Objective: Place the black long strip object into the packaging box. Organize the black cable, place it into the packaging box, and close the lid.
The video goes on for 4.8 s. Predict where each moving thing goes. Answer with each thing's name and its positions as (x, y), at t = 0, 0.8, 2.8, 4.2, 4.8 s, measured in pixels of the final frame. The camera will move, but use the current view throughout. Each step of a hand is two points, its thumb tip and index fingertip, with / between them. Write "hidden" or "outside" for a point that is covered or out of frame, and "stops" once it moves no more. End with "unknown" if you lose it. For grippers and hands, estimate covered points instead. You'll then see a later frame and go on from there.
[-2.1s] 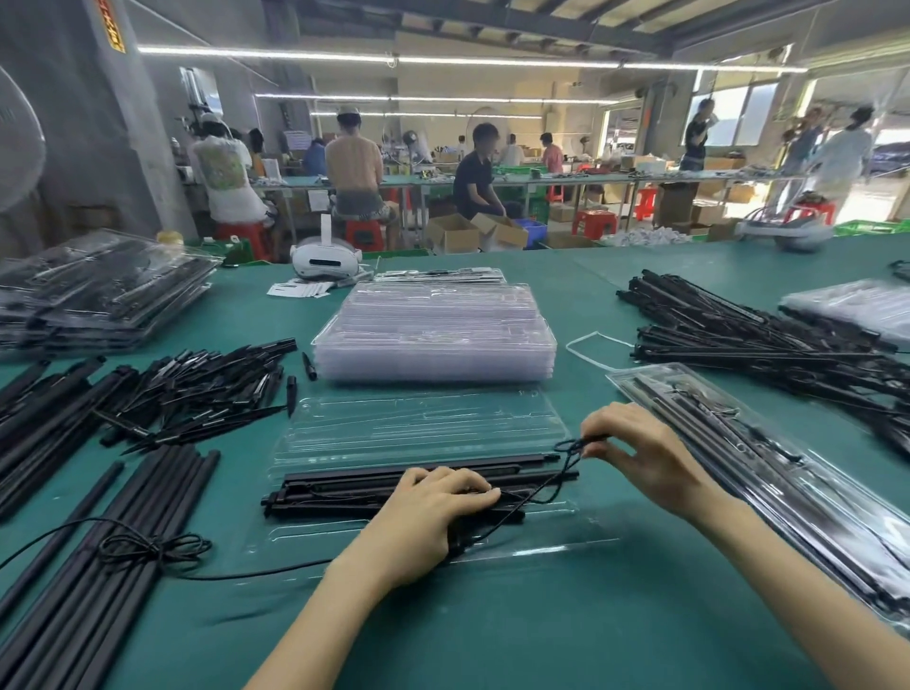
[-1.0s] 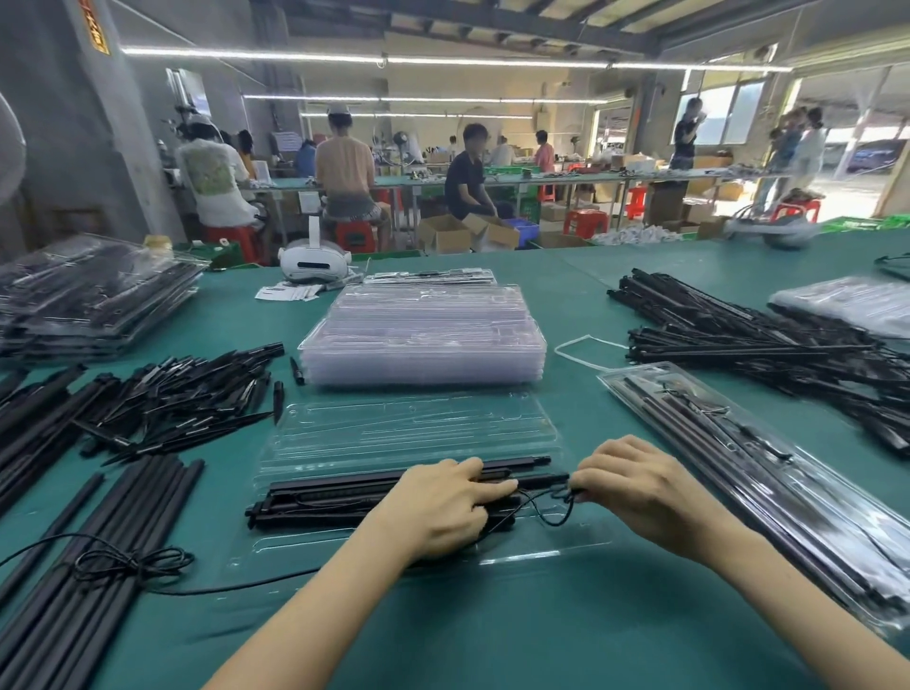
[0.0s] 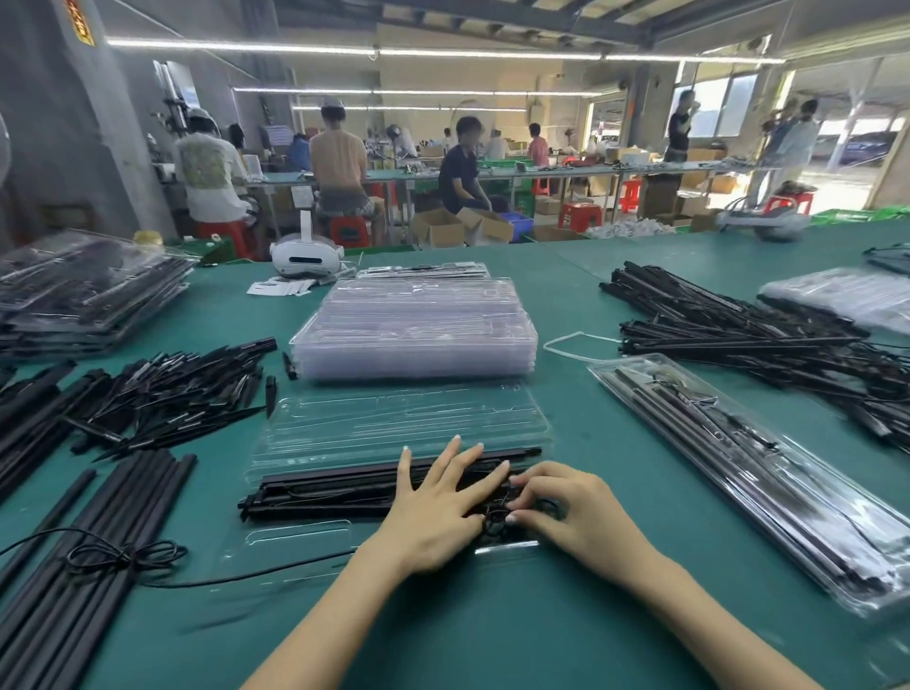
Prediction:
clear plastic clamshell package: (401, 477) (401, 477) hidden (405, 511) (407, 513)
black cable with inline controller: (483, 534) (487, 535) hidden (406, 552) (406, 552)
left hand: (479, 505)/(508, 457) (499, 502)/(507, 454) unknown

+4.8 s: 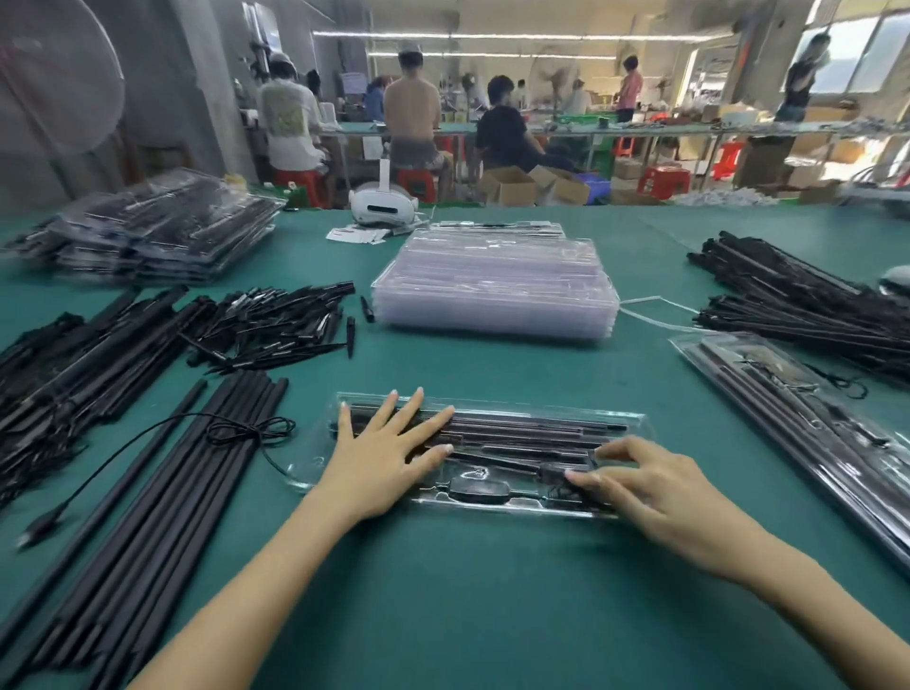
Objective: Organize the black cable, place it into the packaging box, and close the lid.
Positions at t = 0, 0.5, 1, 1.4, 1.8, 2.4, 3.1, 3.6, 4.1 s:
clear plastic clamshell package: (476, 455) (504, 461) (499, 461) (498, 464) (470, 459) stops
left hand: (444, 446)/(451, 402) (425, 419)/(442, 392) (391, 411)/(405, 380) (509, 445)/(528, 407) (541, 452)/(549, 407) (535, 442)/(546, 395) (538, 443)/(549, 404) stops
right hand: (603, 475)/(561, 470) (487, 477)/(473, 426) (483, 475)/(471, 424) (498, 467)/(500, 407) (645, 421)/(625, 402) (645, 492)/(650, 505) (643, 489)/(652, 505) (637, 485)/(650, 507) (636, 485)/(655, 509)

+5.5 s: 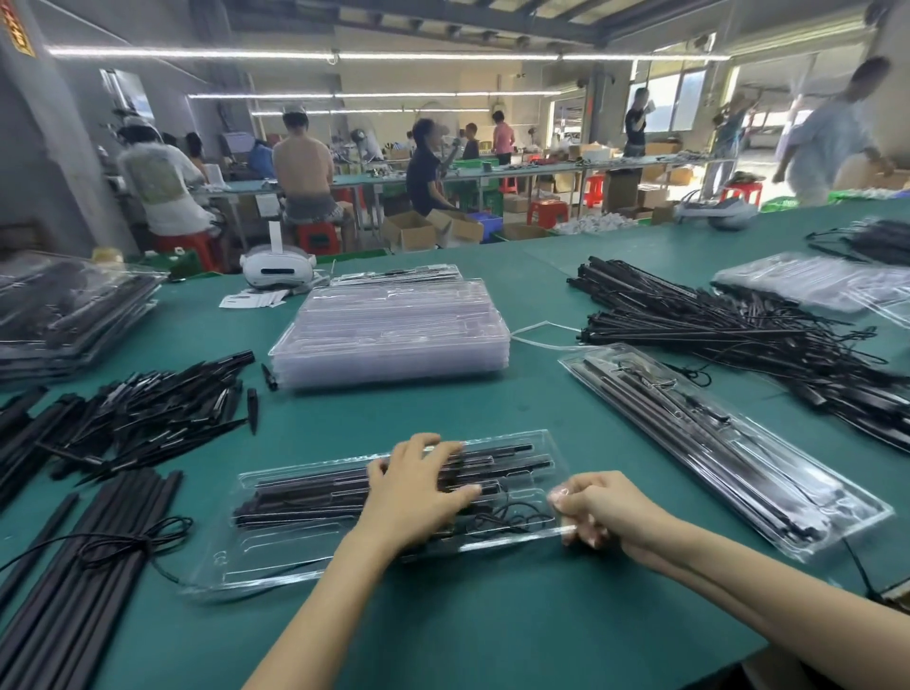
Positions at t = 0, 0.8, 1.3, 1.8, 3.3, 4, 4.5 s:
clear plastic clamshell package: (387, 508) (389, 512) (388, 514) (484, 528) (465, 547) (450, 550) (444, 564)
black cable with inline controller: (324, 561) (324, 561) (438, 542) (502, 593) (510, 581) (501, 588) (492, 574)
left hand: (475, 478)/(466, 436) (528, 474)/(520, 424) (555, 501)/(521, 434) (546, 425)/(486, 418) (500, 437)/(495, 439) (495, 441)/(483, 442) (465, 485)/(423, 428)
right hand: (553, 505)/(554, 507) (556, 512)/(557, 520) (562, 527)/(561, 531) (564, 452)/(578, 452) (507, 441)/(519, 437) (504, 418)/(507, 438) (507, 503)/(532, 536)

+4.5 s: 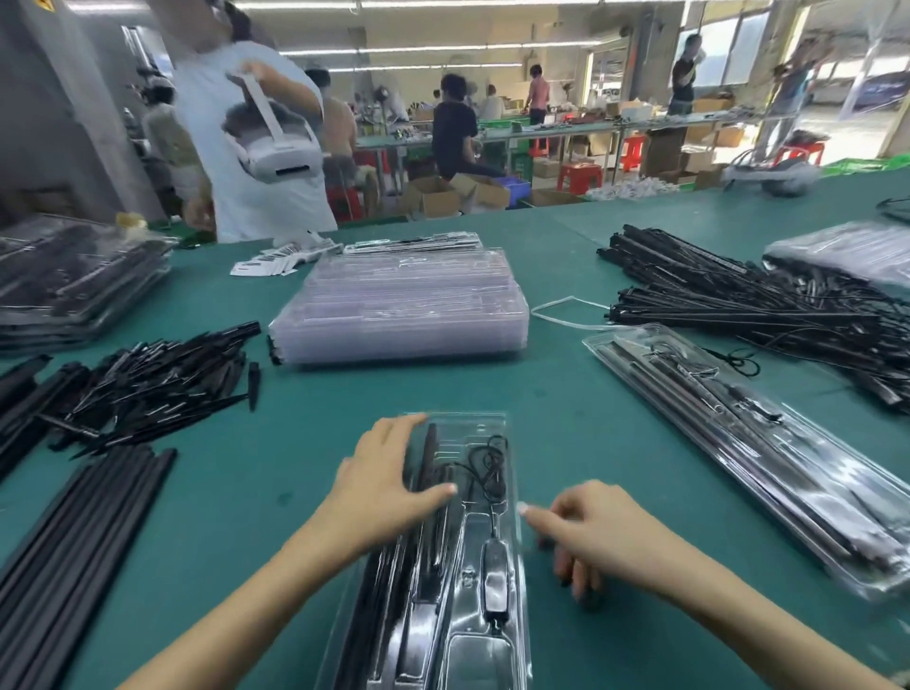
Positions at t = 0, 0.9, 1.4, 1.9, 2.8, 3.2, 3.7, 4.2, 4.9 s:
clear plastic clamshell package: (441, 569) (427, 568) (408, 579) (398, 592) (399, 584) (400, 591) (388, 601) (329, 601) (373, 595)
black cable with inline controller: (495, 580) (491, 563) (476, 565) (467, 570) (469, 552) (466, 574) (456, 581) (426, 561) (427, 608)
left hand: (467, 484)/(426, 415) (453, 551)/(361, 511) (435, 551)/(332, 514) (436, 581)/(317, 473) (441, 573)/(314, 460) (436, 579)/(310, 469) (418, 581)/(296, 486) (394, 551)/(343, 431) (414, 571)/(421, 448)
right hand: (514, 507)/(541, 545) (466, 575)/(469, 586) (440, 580)/(434, 583) (437, 586)/(437, 591) (431, 579)/(446, 554) (433, 571)/(437, 574) (422, 572)/(425, 577) (399, 566)/(389, 581) (440, 681)/(416, 598)

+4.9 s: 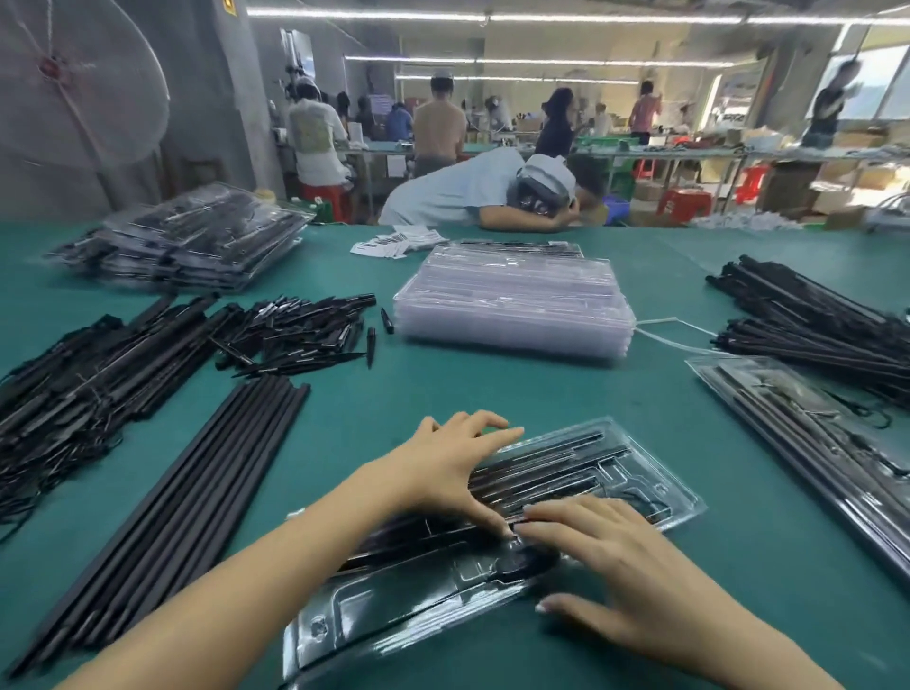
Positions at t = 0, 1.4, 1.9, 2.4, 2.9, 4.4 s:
clear plastic clamshell package: (476, 534) (488, 503) (488, 508) (489, 511) (484, 511) (478, 534)
black cable with inline controller: (519, 559) (504, 534) (498, 532) (489, 543) (484, 541) (502, 568)
left hand: (511, 525)/(526, 423) (462, 527)/(477, 519) (447, 621)/(462, 562) (467, 543)/(482, 492) (451, 559)/(467, 482) (456, 649)/(489, 597)
right hand: (534, 615)/(518, 543) (525, 532)/(507, 518) (505, 513)/(517, 522) (499, 525)/(510, 537) (491, 520)/(495, 525) (523, 584)/(537, 547)

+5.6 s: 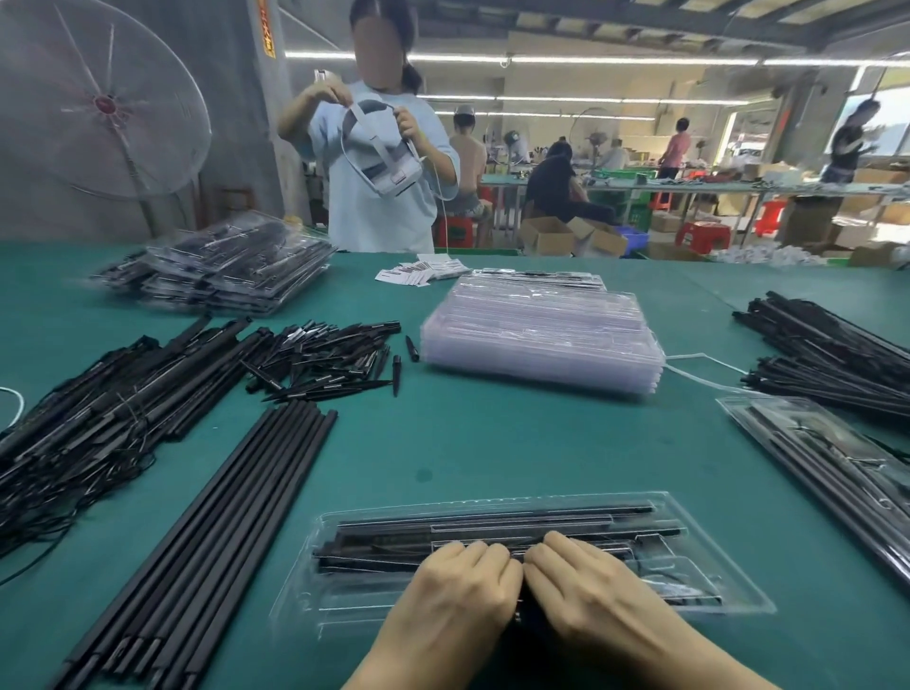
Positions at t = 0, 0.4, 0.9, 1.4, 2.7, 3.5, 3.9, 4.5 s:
clear plastic clamshell package: (512, 562) (513, 566) (520, 557) (513, 565) (513, 554) (514, 560) (512, 568) (506, 584)
black cable with inline controller: (522, 605) (519, 608) (510, 596) (513, 609) (505, 586) (503, 589) (506, 614) (504, 632)
left hand: (486, 573)/(491, 617) (478, 681)/(486, 637) (480, 564)/(504, 502) (468, 651)/(495, 578) (483, 551)/(499, 497) (470, 562)/(495, 500) (475, 585)/(501, 516) (445, 685)/(483, 604)
right hand: (532, 559)/(543, 598) (528, 608)/(538, 602) (525, 633)/(529, 616) (554, 658)/(518, 607) (541, 592)/(538, 598) (524, 586)/(533, 591) (533, 615)/(535, 617) (517, 614)/(490, 545)

